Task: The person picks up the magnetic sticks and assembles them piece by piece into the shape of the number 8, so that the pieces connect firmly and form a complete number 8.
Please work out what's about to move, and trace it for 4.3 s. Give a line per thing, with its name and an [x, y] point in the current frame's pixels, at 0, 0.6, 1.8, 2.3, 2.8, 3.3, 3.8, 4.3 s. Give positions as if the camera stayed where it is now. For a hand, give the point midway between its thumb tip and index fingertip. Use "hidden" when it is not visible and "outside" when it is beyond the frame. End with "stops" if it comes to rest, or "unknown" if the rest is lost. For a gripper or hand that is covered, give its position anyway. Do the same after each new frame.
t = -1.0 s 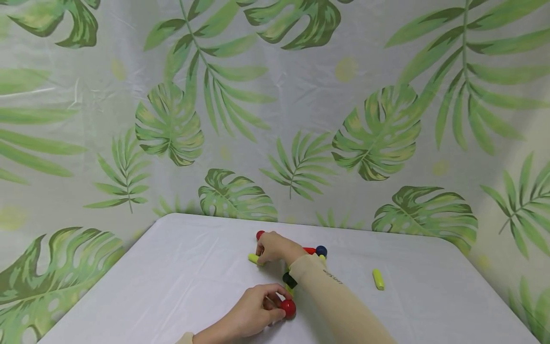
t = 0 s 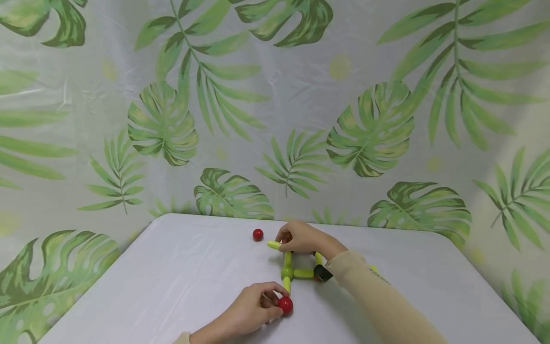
yellow-green magnetic stick: [276, 246] [292, 258] [308, 309] [306, 313] [303, 310] stops
right hand: [282, 247] [299, 259] [314, 308] [312, 312] [309, 310] [309, 308] [309, 306] [302, 266]

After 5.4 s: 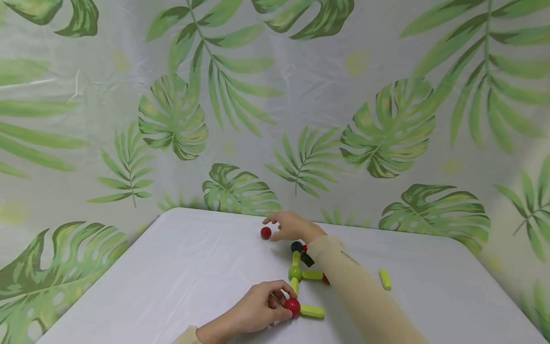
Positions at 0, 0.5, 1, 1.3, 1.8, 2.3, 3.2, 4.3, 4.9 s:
red magnetic ball: [266, 232] [266, 232] [265, 235] [266, 238] [266, 240] [272, 241] [290, 250] [325, 278] [332, 296]
right hand: [271, 231] [263, 237] [267, 241] [268, 242] [267, 242] [273, 242] [291, 251] [326, 278] [333, 294]

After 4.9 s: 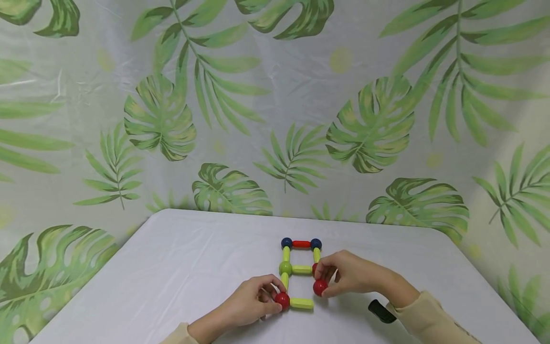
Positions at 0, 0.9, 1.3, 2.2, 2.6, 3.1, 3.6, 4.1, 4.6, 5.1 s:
red magnetic ball: [321, 288] [321, 303] stops
left hand: [288, 299] [288, 298] [289, 297] [290, 269] stops
right hand: [322, 286] [323, 300] [324, 301] [331, 288] [340, 278] [353, 267] [364, 255] [378, 251] [375, 261] [374, 263]

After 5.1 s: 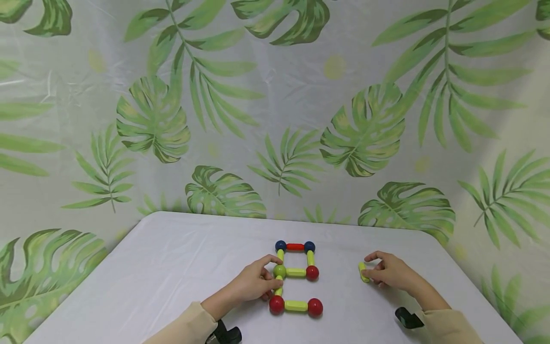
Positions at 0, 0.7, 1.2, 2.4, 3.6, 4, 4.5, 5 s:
yellow-green magnetic stick: [364, 272] [362, 272] [363, 273] [330, 276] [315, 285] stops
right hand: [366, 265] [363, 268] [363, 269] [331, 273] [317, 283] stops

